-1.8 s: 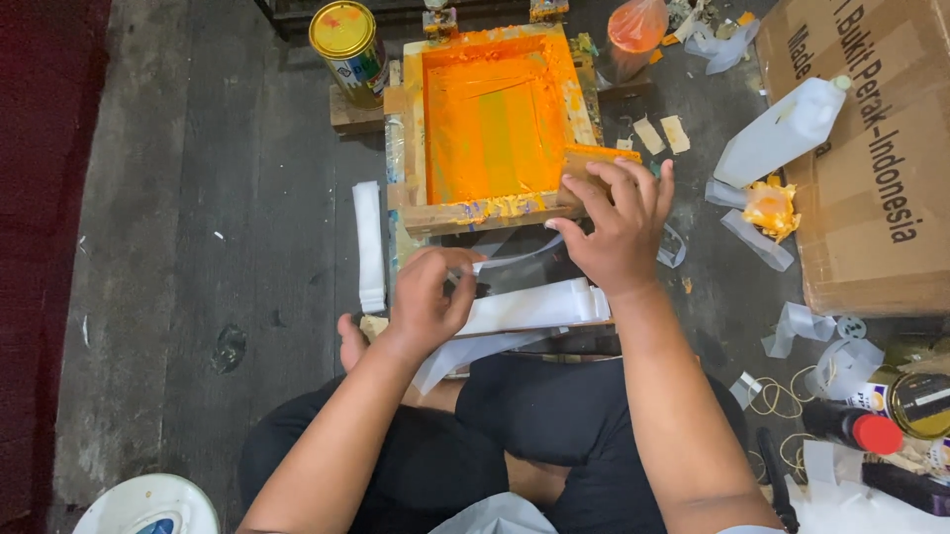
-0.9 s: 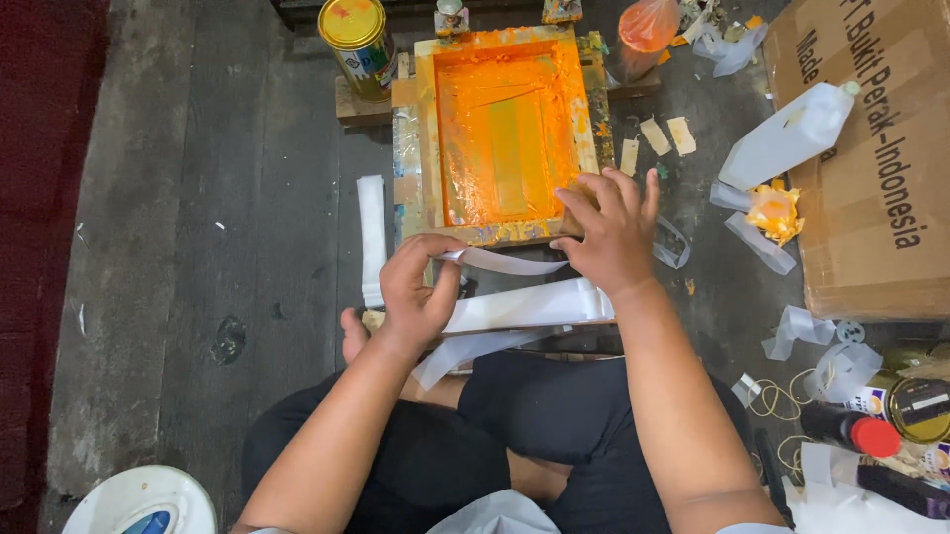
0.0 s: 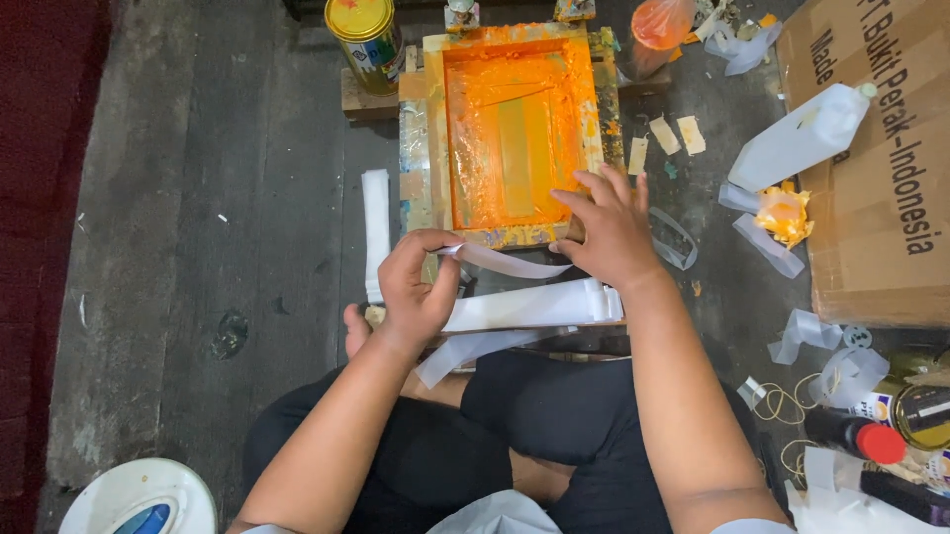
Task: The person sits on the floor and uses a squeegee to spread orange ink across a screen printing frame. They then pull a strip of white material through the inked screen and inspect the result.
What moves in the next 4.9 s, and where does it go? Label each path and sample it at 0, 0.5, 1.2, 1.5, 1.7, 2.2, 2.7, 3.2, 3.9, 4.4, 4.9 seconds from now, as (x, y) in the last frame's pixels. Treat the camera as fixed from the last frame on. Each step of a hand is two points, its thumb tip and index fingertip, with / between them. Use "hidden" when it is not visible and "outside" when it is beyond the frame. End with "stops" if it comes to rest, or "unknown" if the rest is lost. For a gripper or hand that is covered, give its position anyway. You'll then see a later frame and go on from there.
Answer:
translucent white plastic strip: (512, 266) (510, 261) (511, 260) (508, 255) (516, 248) (535, 222) (541, 216) (543, 212) (551, 223) (560, 238) (561, 237)
left hand: (448, 250)/(462, 245) (451, 251)/(462, 245) (447, 249)/(458, 244) (448, 248)/(457, 242) (445, 241)/(450, 236) (451, 237)/(451, 222) (463, 239)/(461, 224) (459, 236)/(455, 222) (468, 239)/(463, 225) (483, 255)/(481, 240) (483, 255)/(481, 240)
right hand: (556, 244)/(554, 197) (542, 236)/(543, 210) (541, 229)/(538, 230) (542, 247)/(554, 256) (555, 250)/(555, 246) (582, 214)/(584, 204) (596, 183)/(608, 178) (605, 196)/(600, 177) (531, 255)/(538, 224) (497, 269)/(504, 251) (500, 257)/(509, 242)

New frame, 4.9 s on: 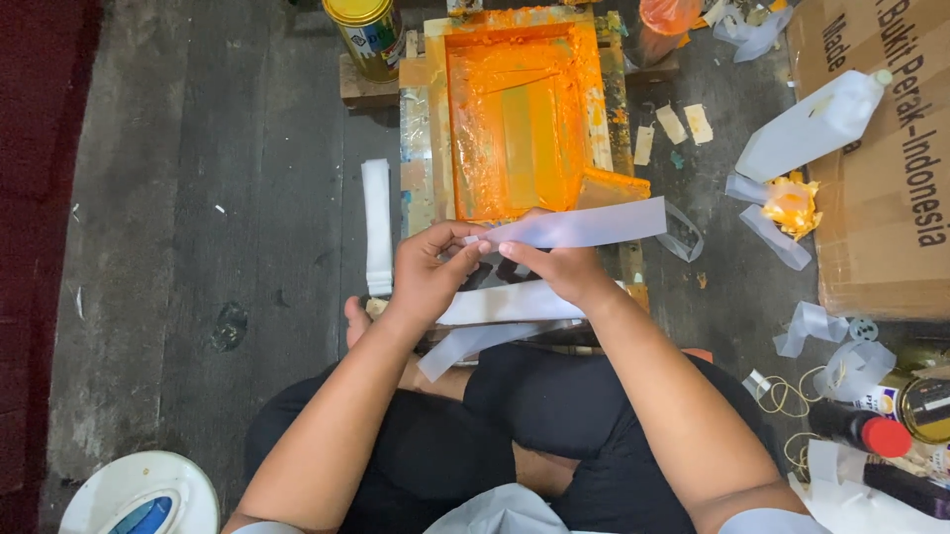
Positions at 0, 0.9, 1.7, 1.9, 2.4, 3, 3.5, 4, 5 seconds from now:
translucent white plastic strip: (564, 228) (562, 211) (542, 201) (533, 199) (508, 194) (496, 186) (499, 185) (501, 186) (505, 191)
left hand: (485, 247)/(483, 232) (480, 241)/(478, 227) (461, 230)/(459, 218) (457, 227)/(457, 213) (428, 212)/(432, 204) (415, 205)/(418, 199) (417, 209)/(419, 200) (422, 210)/(424, 202) (436, 214)/(438, 205)
right hand: (502, 250)/(511, 234) (523, 222)/(540, 203) (542, 210)/(558, 192) (546, 205)/(564, 188) (556, 204)/(568, 189) (573, 186)/(579, 191) (583, 183)/(585, 184) (580, 184)/(583, 183) (577, 187)/(577, 187)

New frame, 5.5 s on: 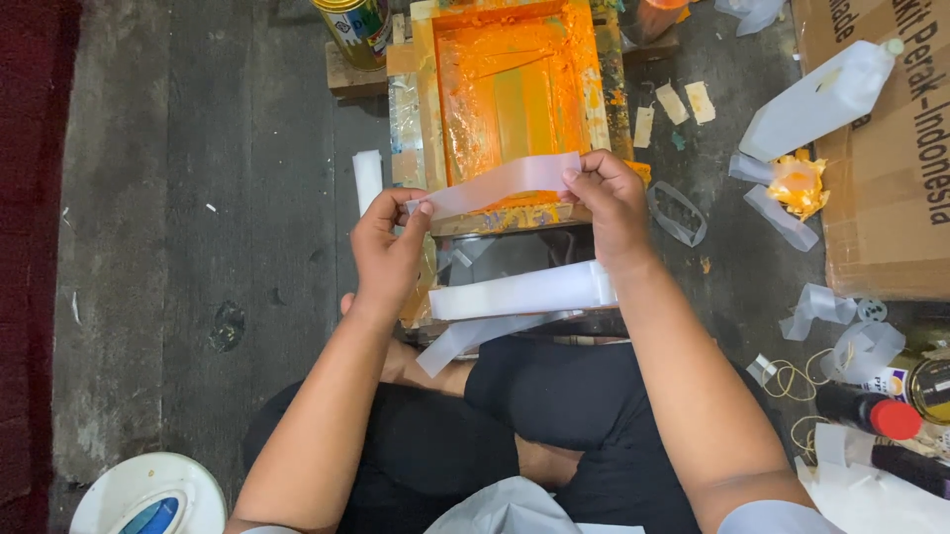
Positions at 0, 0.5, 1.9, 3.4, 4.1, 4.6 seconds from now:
translucent white plastic strip: (497, 182) (500, 188) (512, 200) (522, 201) stops
right hand: (569, 174)/(571, 174) (574, 171)/(573, 171) (570, 192)/(568, 181) (544, 192)/(549, 176) (552, 185)/(554, 162) (558, 185)/(559, 166)

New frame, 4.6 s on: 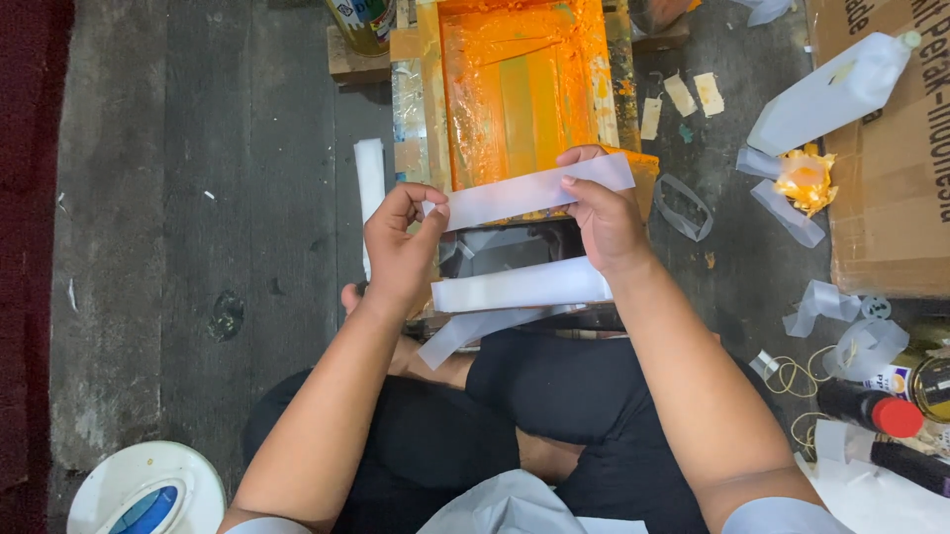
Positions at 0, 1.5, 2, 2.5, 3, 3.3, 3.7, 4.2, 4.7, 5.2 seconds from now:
translucent white plastic strip: (530, 191) (520, 153) (523, 166) (556, 188) (562, 187) (553, 176) (544, 174) (538, 171) (540, 170) (557, 184)
left hand: (445, 211)/(448, 199) (461, 212)/(440, 179) (446, 198)/(445, 188) (475, 217)/(472, 211) (484, 223)/(481, 217) (478, 217)/(475, 211) (471, 216)/(470, 208) (469, 214)/(465, 203) (467, 212)/(466, 202) (485, 222)/(484, 215)
right hand: (566, 177)/(567, 158) (599, 157)/(592, 143) (602, 155)/(593, 150) (523, 207)/(526, 201) (522, 206)/(528, 197) (554, 184)/(558, 186) (594, 159)/(602, 157) (629, 140)/(635, 136) (634, 140)/(638, 137) (639, 144)/(634, 144)

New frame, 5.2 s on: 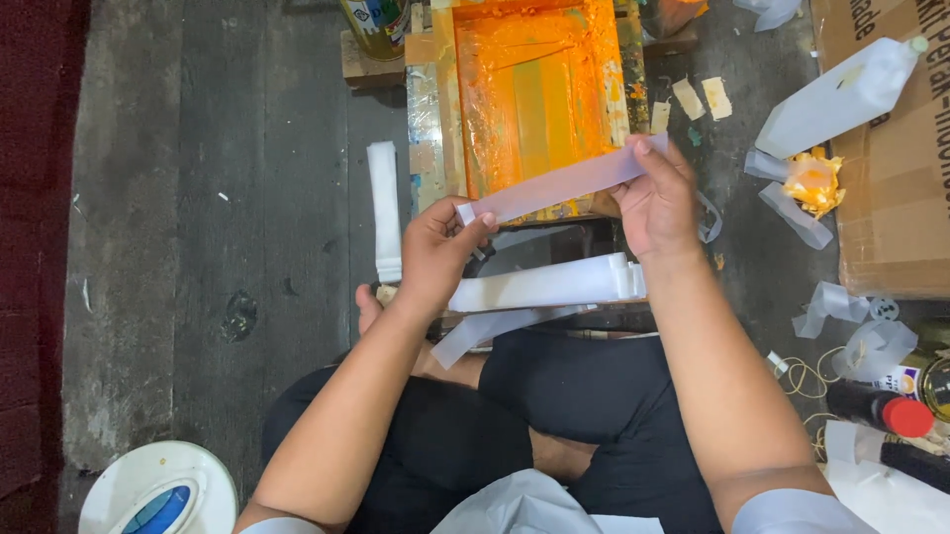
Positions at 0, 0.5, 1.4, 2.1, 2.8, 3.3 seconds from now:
translucent white plastic strip: (563, 182) (577, 190) (592, 191) (589, 189) stops
left hand: (491, 220)/(490, 213) (502, 225)/(499, 218) (511, 236)/(507, 228) stops
right hand: (644, 143)/(638, 142) (641, 156)/(632, 155) (535, 217)/(552, 187) (539, 202)/(560, 172) (556, 186)/(574, 164) (566, 179)/(576, 160)

